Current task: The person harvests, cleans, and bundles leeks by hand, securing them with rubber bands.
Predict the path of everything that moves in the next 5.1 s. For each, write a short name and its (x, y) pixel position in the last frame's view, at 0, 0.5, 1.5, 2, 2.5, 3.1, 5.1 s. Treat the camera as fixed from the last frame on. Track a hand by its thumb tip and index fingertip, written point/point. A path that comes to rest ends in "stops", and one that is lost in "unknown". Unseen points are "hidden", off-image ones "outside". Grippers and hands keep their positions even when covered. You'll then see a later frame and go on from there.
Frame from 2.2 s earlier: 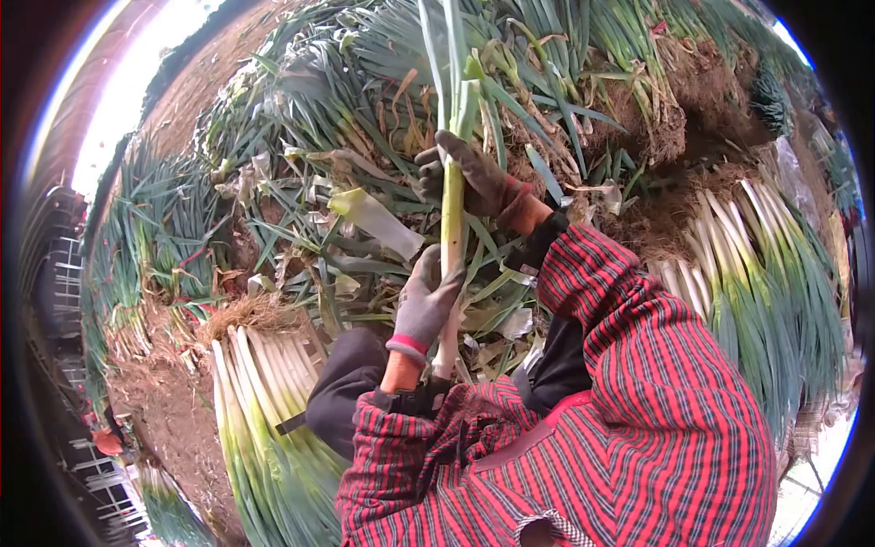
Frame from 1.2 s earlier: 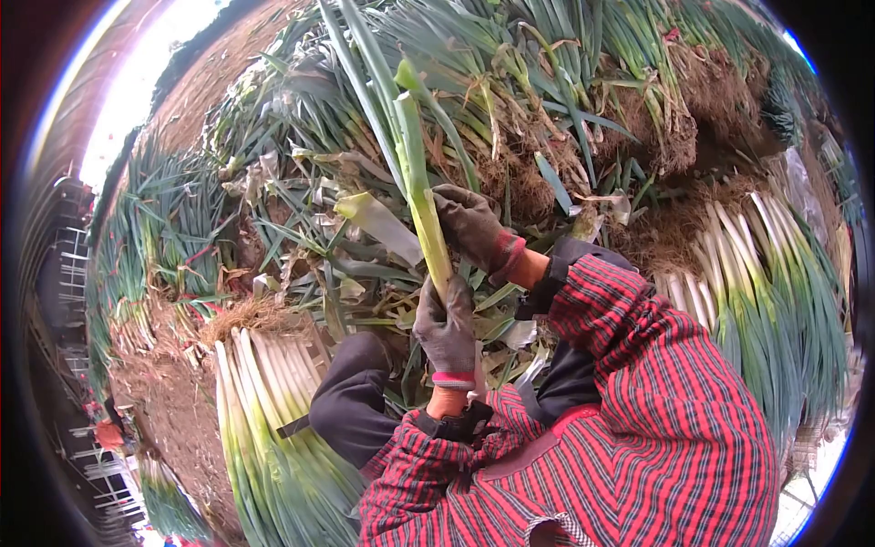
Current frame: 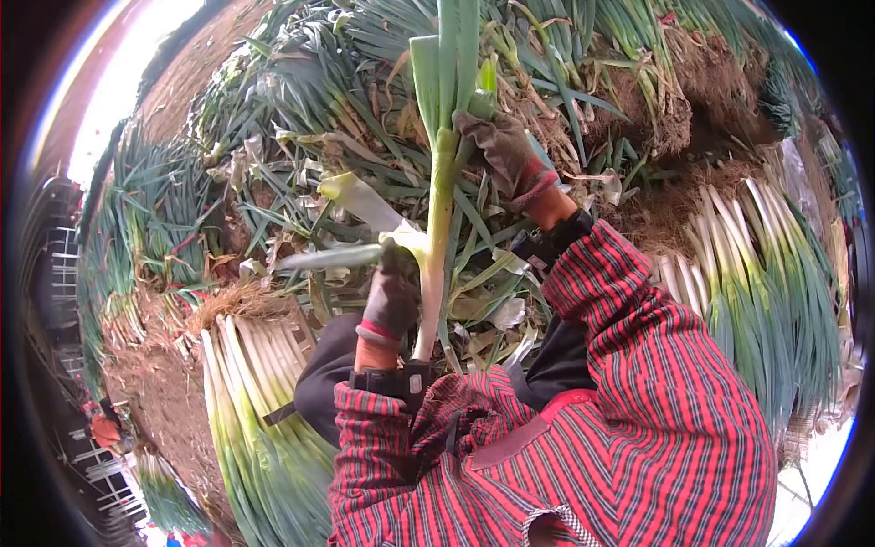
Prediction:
long leek with white stalk: (442, 178) (457, 171) (488, 163) (500, 177) (516, 171) (535, 174) (512, 171)
outer leek leaf with white sheath: (376, 252) (409, 265) (423, 272) (429, 260) (438, 260) (457, 287) (453, 289)
left hand: (401, 246)/(414, 235) (399, 265)/(421, 287) (469, 303)/(471, 308) (452, 293)/(470, 299) (470, 295)/(482, 300) (489, 337)/(498, 325) (488, 315)/(484, 323)
right hand: (458, 115)/(450, 114) (476, 102)/(470, 96) (493, 87)/(470, 96) (494, 92)/(466, 95) (524, 89)/(474, 83) (567, 85)/(493, 66) unknown

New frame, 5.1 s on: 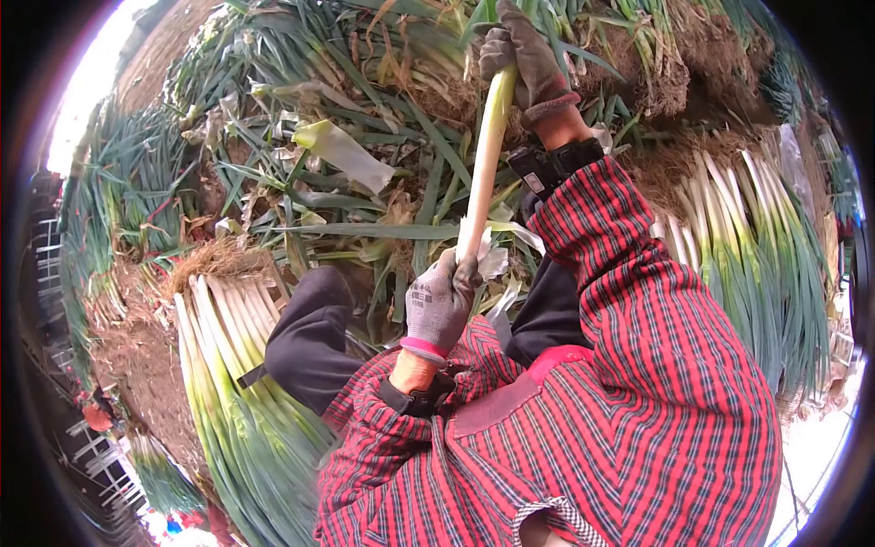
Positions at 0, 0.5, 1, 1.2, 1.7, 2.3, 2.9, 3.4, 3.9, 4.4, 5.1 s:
long leek with white stalk: (499, 103) (498, 102) (503, 102) (503, 99) (484, 97) (511, 81) (492, 98) (516, 91) (403, 96) (203, 179) (206, 332)
left hand: (470, 257)/(466, 266) (470, 257)/(470, 271) (456, 265)/(464, 262) (459, 265)/(470, 260) (416, 232)/(419, 245) (394, 311)/(379, 304) (422, 260)/(405, 248) (430, 363)/(425, 352) (404, 177)/(398, 156) (116, 196)/(126, 158) unknown

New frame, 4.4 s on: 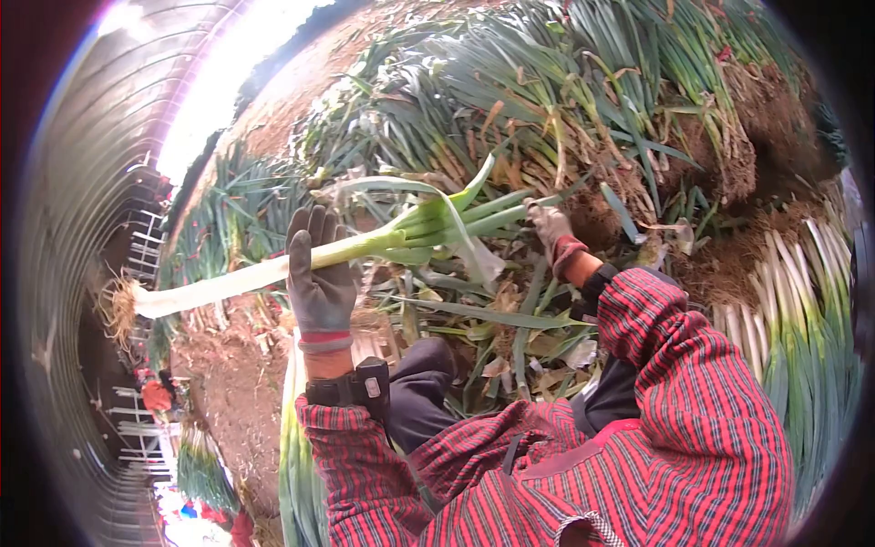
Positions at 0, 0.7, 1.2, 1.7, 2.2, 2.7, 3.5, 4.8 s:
long leek with white stalk: (362, 246) (374, 340) (400, 300) (396, 304) (367, 334) (404, 335) (194, 285) (303, 419)
left hand: (301, 239)/(306, 213) (171, 254)/(198, 227) (426, 295)/(424, 279) (262, 240)/(287, 246) (443, 337)/(450, 312) (205, 298)/(188, 290) (133, 311)/(126, 299) (312, 451)/(299, 445)
right hand: (523, 198)/(520, 208) (434, 377)/(423, 353) (445, 336)/(453, 317) (440, 349)/(440, 327) (443, 379)/(424, 356) (452, 378)/(439, 354) (333, 473)/(296, 443) (369, 444)/(370, 440)

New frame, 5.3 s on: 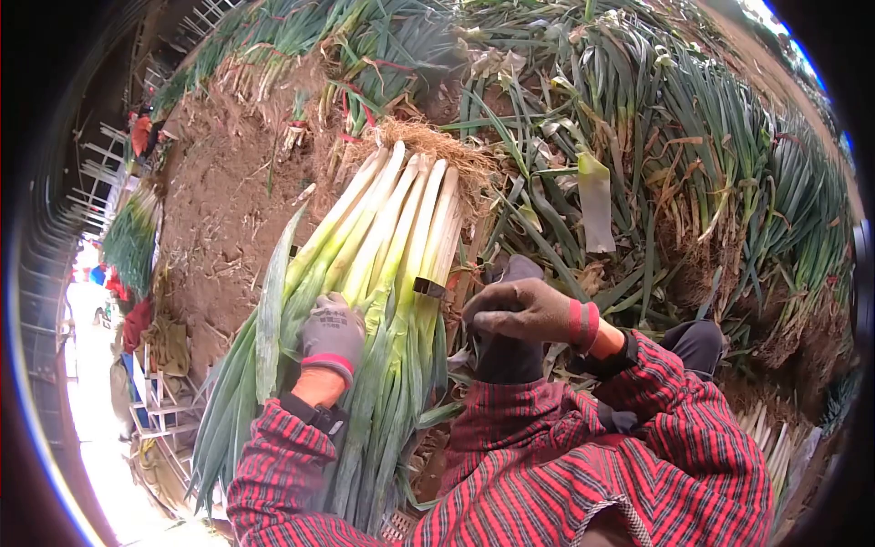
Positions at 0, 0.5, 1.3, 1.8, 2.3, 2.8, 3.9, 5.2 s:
small bunch of leeks: hidden hidden hidden hidden hidden hidden (296, 241) (157, 314)
left hand: (355, 312)/(330, 303) (356, 310)/(329, 296) (355, 310)/(338, 299) (374, 319)/(367, 309) (359, 305)/(345, 296) (357, 294)/(335, 290) (382, 292)/(342, 281) (382, 292)/(347, 290)
right hand: (482, 321)/(469, 316) (423, 167)/(443, 149) (327, 169)/(312, 163) (247, 329)/(245, 329) (272, 342)/(246, 327) (401, 164)/(388, 156) (355, 238)/(345, 228) (283, 239)/(254, 224)

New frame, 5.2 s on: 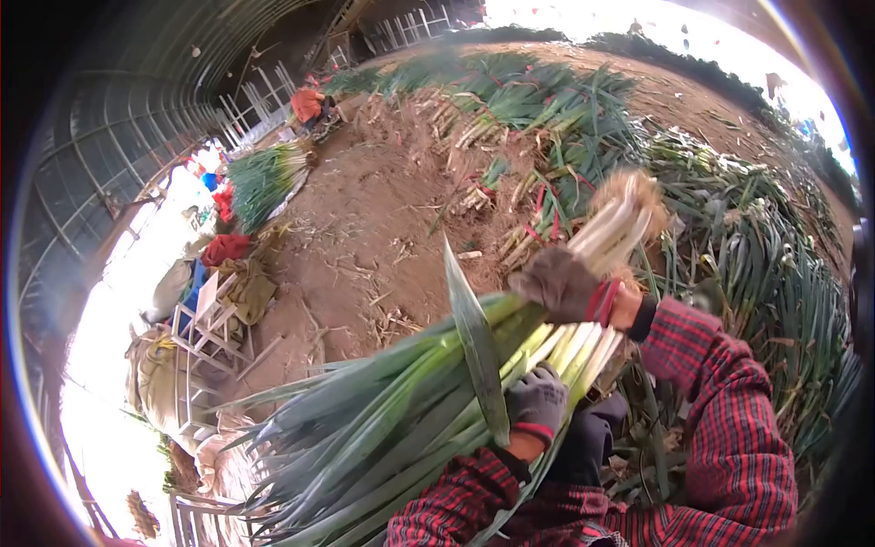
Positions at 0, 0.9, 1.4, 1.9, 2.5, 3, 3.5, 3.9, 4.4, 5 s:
small bunch of leeks: (506, 317) (746, 355) (709, 292) stops
left hand: (560, 386)/(535, 370) (517, 371)/(513, 347) (452, 342)/(460, 341) (554, 401)/(547, 361) (535, 388)/(516, 355) (499, 359)/(488, 339) (354, 410)/(323, 402) (563, 388)/(555, 351) (570, 390)/(557, 349) (577, 389)/(554, 350)
right hand: (531, 306)/(520, 280) (741, 392)/(758, 387) (578, 332)/(572, 320) (583, 340)/(581, 330) (585, 342)/(577, 331) (581, 340)/(576, 332) (583, 339)/(577, 331) (585, 336)/(578, 329) (594, 301)/(596, 298) (573, 300)/(564, 286)

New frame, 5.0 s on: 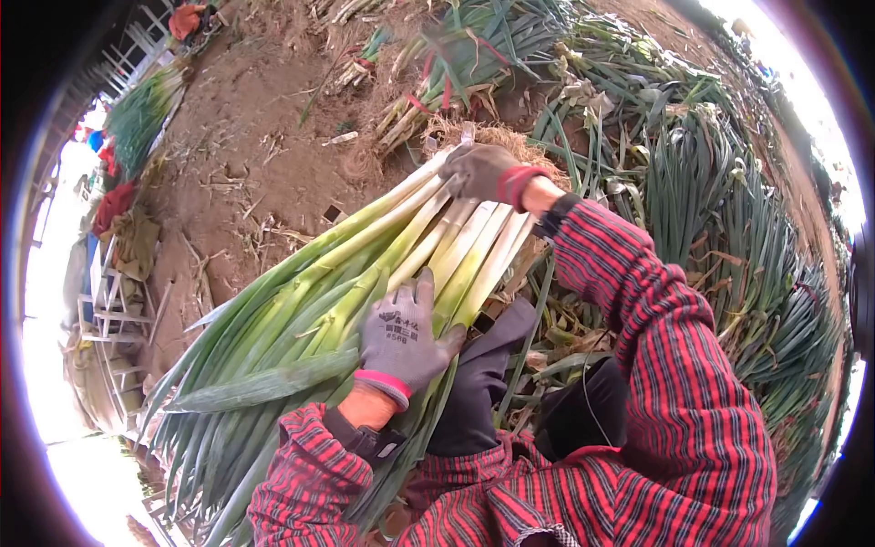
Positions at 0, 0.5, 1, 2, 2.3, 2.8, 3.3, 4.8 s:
left hand: (458, 329)/(421, 272) (431, 259)/(421, 258) (472, 269)/(437, 241) (471, 275)/(439, 243) (401, 237)/(378, 242) (304, 267)/(282, 272) (295, 287)/(283, 277) (308, 311)/(288, 277)
right hand: (455, 188)/(442, 169) (451, 193)/(436, 182) (459, 181)/(442, 171) (449, 187)/(445, 175) (444, 186)/(442, 176) (413, 192)/(407, 174) (412, 210)/(399, 206) (409, 210)/(395, 201)

